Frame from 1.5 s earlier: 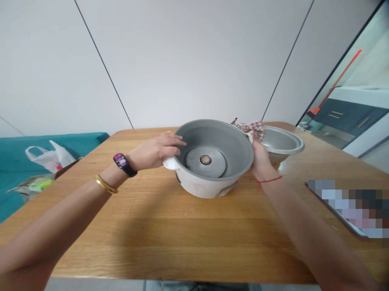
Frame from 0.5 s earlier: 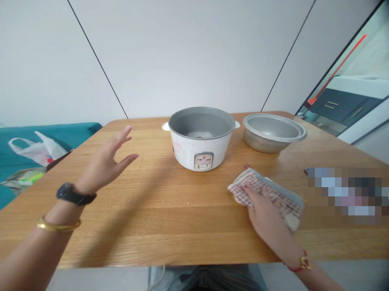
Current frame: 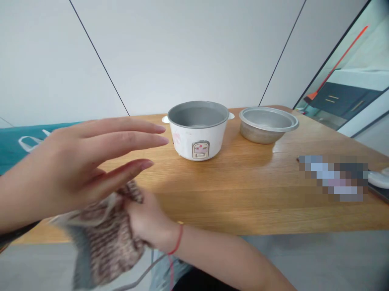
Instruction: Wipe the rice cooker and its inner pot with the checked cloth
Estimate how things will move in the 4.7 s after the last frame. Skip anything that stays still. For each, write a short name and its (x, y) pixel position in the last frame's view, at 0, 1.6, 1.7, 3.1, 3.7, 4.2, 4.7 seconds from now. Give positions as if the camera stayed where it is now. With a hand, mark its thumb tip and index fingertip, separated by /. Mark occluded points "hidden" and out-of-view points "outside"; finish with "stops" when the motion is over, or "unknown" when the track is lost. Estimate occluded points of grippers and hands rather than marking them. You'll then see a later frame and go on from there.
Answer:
white rice cooker body: (198, 132) (198, 132) (198, 132) (238, 122) (251, 116) (261, 111) (261, 111)
metal inner pot: (267, 124) (237, 43) (214, 59) (241, 102) (255, 97) (266, 93) (266, 93)
checked cloth: (106, 234) (242, 188) (242, 188) (242, 188) (242, 188) (242, 188) (268, 157)
left hand: (144, 166)/(166, 143) (137, 43)/(163, 66) (134, 40)/(167, 64) (214, 109)/(216, 109) unknown
right hand: (113, 200)/(102, 197) (277, 51)/(288, 28) (252, 63)/(259, 49) (272, 103)/(269, 108) unknown

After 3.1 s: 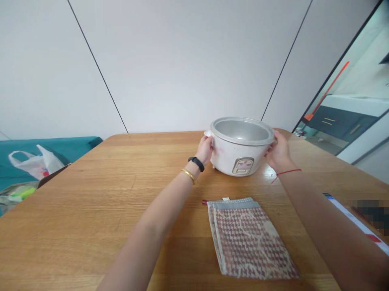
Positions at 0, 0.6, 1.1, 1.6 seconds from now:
white rice cooker body: (239, 150) (253, 144) (263, 139) (263, 139)
metal inner pot: (242, 132) (257, 126) (268, 122) (268, 122)
checked cloth: (249, 239) (249, 239) (249, 239) (274, 191)

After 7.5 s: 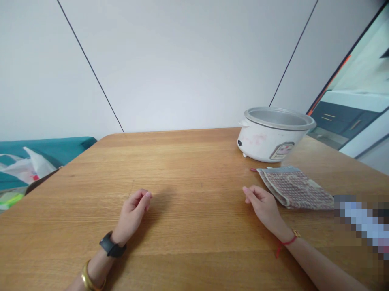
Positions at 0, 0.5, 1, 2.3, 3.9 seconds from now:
left hand: (151, 193)/(151, 202) (152, 194)/(152, 194) (170, 207)/(171, 213) (162, 202)/(162, 206) (234, 124)/(234, 124)
right hand: (243, 187)/(250, 202) (237, 194)/(245, 208) (229, 204)/(235, 214) (231, 203)/(234, 210) (319, 114)/(310, 117)

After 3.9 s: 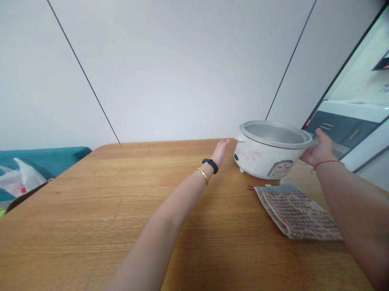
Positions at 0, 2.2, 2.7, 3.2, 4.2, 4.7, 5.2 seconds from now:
white rice cooker body: (270, 154) (130, 159) (124, 159) (119, 162) stops
metal inner pot: (275, 135) (125, 139) (119, 142) (113, 142) stops
checked cloth: (296, 212) (296, 212) (296, 212) (229, 221) (68, 244) (63, 245) (81, 240)
left hand: (229, 140)/(230, 139) (81, 136)/(89, 133) (69, 140)/(84, 140) unknown
right hand: (317, 132)/(308, 134) (153, 139)/(156, 140) unknown

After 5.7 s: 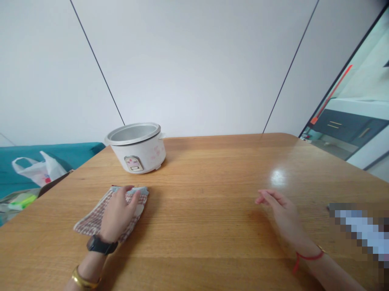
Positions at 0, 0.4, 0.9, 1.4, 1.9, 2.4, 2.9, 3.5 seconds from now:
left hand: (140, 191)/(134, 189) (134, 191)/(137, 200) (135, 192)/(139, 201) (137, 192)/(141, 200) (136, 189)/(138, 196) (138, 192)/(139, 198) stops
right hand: (263, 191)/(260, 196) (273, 188)/(273, 201) (272, 188)/(271, 201) (274, 188)/(272, 201) (273, 188)/(272, 201) (270, 189)/(270, 203) (266, 189)/(267, 204) (262, 191)/(264, 206)

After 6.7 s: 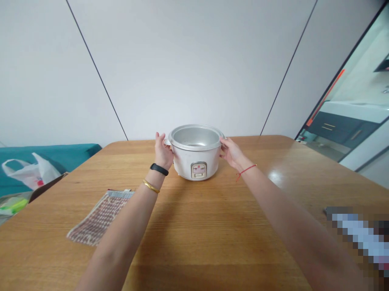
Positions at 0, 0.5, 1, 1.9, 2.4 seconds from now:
metal inner pot: (195, 137) (193, 133) (189, 124) (137, 173) (180, 196)
checked cloth: (103, 217) (103, 217) (103, 217) (123, 245) (284, 195)

